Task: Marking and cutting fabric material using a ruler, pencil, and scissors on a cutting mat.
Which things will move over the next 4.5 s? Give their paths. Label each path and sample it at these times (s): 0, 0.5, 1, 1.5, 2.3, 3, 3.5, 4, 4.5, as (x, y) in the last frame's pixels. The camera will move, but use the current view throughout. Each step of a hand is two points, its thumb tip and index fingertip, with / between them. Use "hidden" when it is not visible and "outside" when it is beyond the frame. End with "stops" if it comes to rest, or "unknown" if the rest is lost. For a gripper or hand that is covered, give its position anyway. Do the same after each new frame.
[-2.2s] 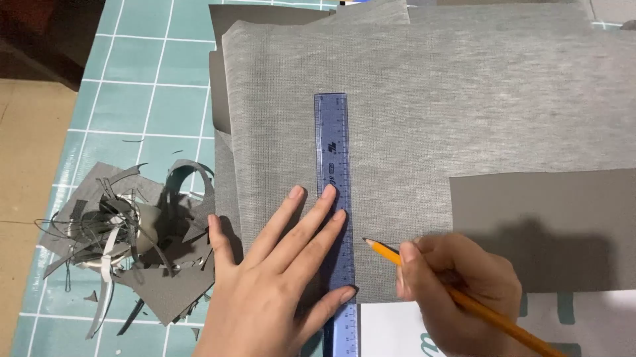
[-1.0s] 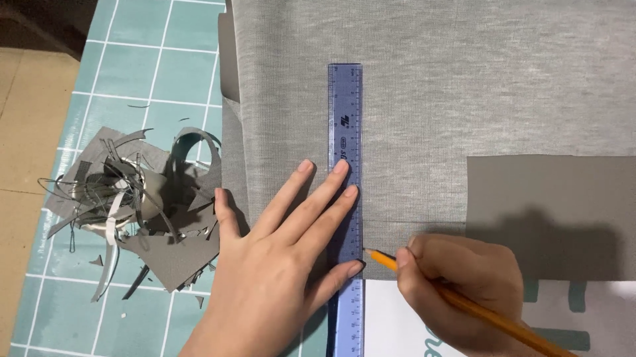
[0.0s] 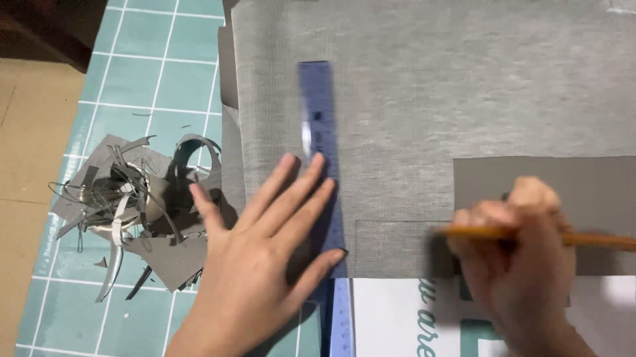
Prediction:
translucent blue ruler: (327, 212) (319, 238) (328, 234) (400, 219) (507, 213) (470, 239) (469, 83) (446, 50) (455, 28)
orange pencil: (547, 237) (441, 329) (388, 352) (579, 345) outside (546, 287) (489, 181) (600, 214) (617, 185)
left hand: (342, 251)/(334, 182) (307, 245)/(304, 246) (233, 273)/(205, 249) (278, 249)/(265, 211) (477, 306)/(486, 226) (462, 267)/(456, 204) (465, 273)/(477, 186) (454, 228)/(461, 185) (452, 218)/(466, 170)
right hand: (492, 206)/(528, 235) (375, 325)/(414, 332) outside (510, 294)/(560, 329) (612, 198)/outside (480, 314)/(519, 291) (439, 148)/(486, 140) (537, 152)/(523, 187) (576, 137)/(542, 176)

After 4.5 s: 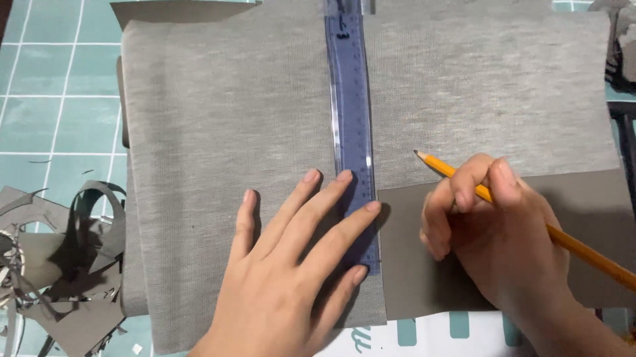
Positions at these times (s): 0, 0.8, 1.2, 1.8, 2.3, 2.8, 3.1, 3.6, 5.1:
translucent blue ruler: (345, 48) (351, 38) (351, 37) (351, 39) (351, 37) (350, 33) stops
orange pencil: (537, 223) (535, 213) (524, 238) (509, 250) (510, 254) (513, 241) (513, 241) (511, 250) (515, 243)
left hand: (362, 265)/(377, 208) (368, 257)/(371, 200) (365, 254)/(368, 199) (366, 253)/(368, 199) (367, 253)/(369, 199) (365, 251)/(369, 195) (363, 249)/(367, 193) (366, 249)/(369, 193) (366, 250)/(362, 189)
right hand: (494, 165)/(461, 210) (518, 170)/(482, 191) (464, 183)/(445, 239) (432, 205)/(453, 264) (429, 210)/(448, 269) (447, 193)/(452, 247) (446, 192)/(454, 247) (433, 205)/(441, 259) (449, 186)/(429, 233)

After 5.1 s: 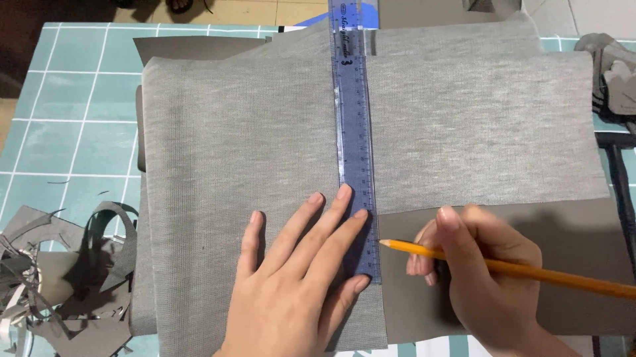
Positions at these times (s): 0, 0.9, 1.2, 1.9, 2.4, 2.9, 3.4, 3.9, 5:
orange pencil: (507, 268) (505, 266) (504, 265) (515, 247) (514, 257) stops
left hand: (367, 271)/(363, 213) (366, 270)/(355, 248) (367, 270)/(346, 255) (366, 267)/(356, 227) (361, 263)/(354, 227) (364, 265)/(357, 224) (361, 266)/(354, 225) (298, 265)/(347, 232) (363, 279)/(356, 229)
right hand: (444, 213)/(426, 257) (439, 213)/(425, 256) (438, 213)/(425, 258) (470, 192)/(439, 239) (454, 202)/(447, 261) (451, 204)/(439, 259) (452, 207)/(452, 267) stops

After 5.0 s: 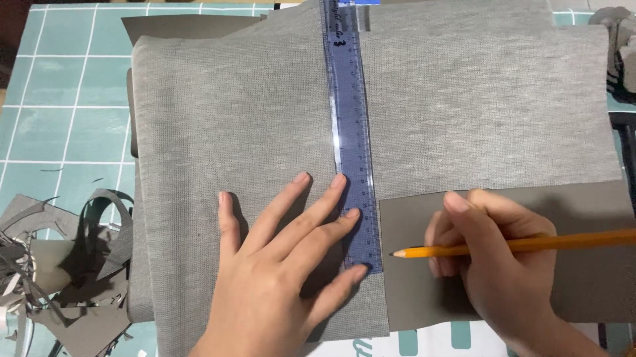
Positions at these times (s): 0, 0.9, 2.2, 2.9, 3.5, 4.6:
left hand: (362, 268)/(354, 217) (360, 251)/(354, 202) stops
right hand: (452, 196)/(453, 256) (451, 198)/(450, 255) (439, 205)/(439, 262) (441, 199)/(436, 252) (443, 195)/(442, 252) (454, 183)/(433, 233)

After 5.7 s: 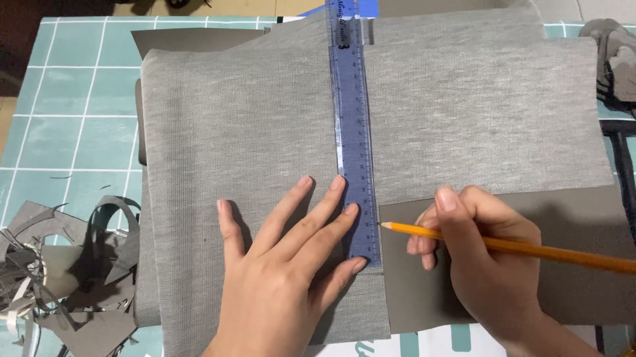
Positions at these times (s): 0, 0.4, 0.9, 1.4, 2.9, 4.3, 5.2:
translucent blue ruler: (347, 56) (345, 55) (346, 56) (345, 57) (373, 207) (378, 249) (373, 247)
orange pencil: (507, 246) (509, 247) (508, 249) (510, 251) (477, 280) (453, 274) (456, 267)
left hand: (363, 258)/(355, 211) (358, 255)/(353, 209) (359, 257)/(355, 208) (359, 258)/(354, 209) outside (359, 317)/(373, 259) (358, 295)/(369, 248)
right hand: (443, 194)/(426, 239) (445, 197)/(428, 241) (444, 196)/(426, 242) (443, 196)/(426, 243) (450, 232)/(498, 227) (437, 267)/(437, 248) (438, 262)/(439, 241)

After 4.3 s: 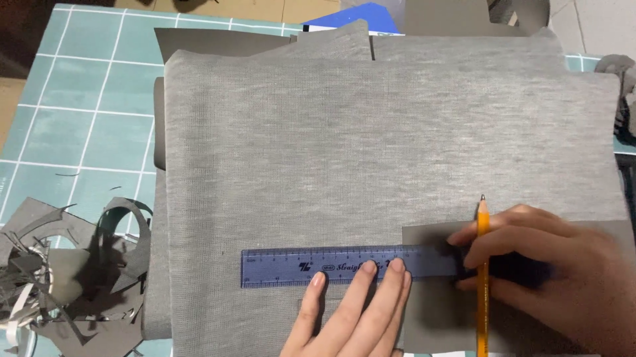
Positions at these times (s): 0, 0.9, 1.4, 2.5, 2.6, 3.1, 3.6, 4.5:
translucent blue ruler: (409, 264) (402, 261) (402, 261) (400, 262) (400, 261) (401, 261) (397, 265) (389, 270)
orange pencil: (483, 293) (482, 285) (482, 287) (482, 286) (482, 285) (482, 286) (572, 232) (446, 239)
left hand: (400, 334)/(407, 274) (393, 311)/(405, 263) (401, 286)/(407, 267) (396, 287)/(407, 267) (397, 288)/(407, 266) (396, 289)/(406, 266) (386, 320)/(399, 268) (400, 325)/(401, 275)
right hand: (464, 285)/(468, 266) (463, 279)/(467, 258) (461, 282)/(467, 262) (459, 282)/(467, 261) (461, 281)/(466, 263) (460, 283)/(467, 260) (527, 258)/(550, 229) (343, 203)/(374, 243)

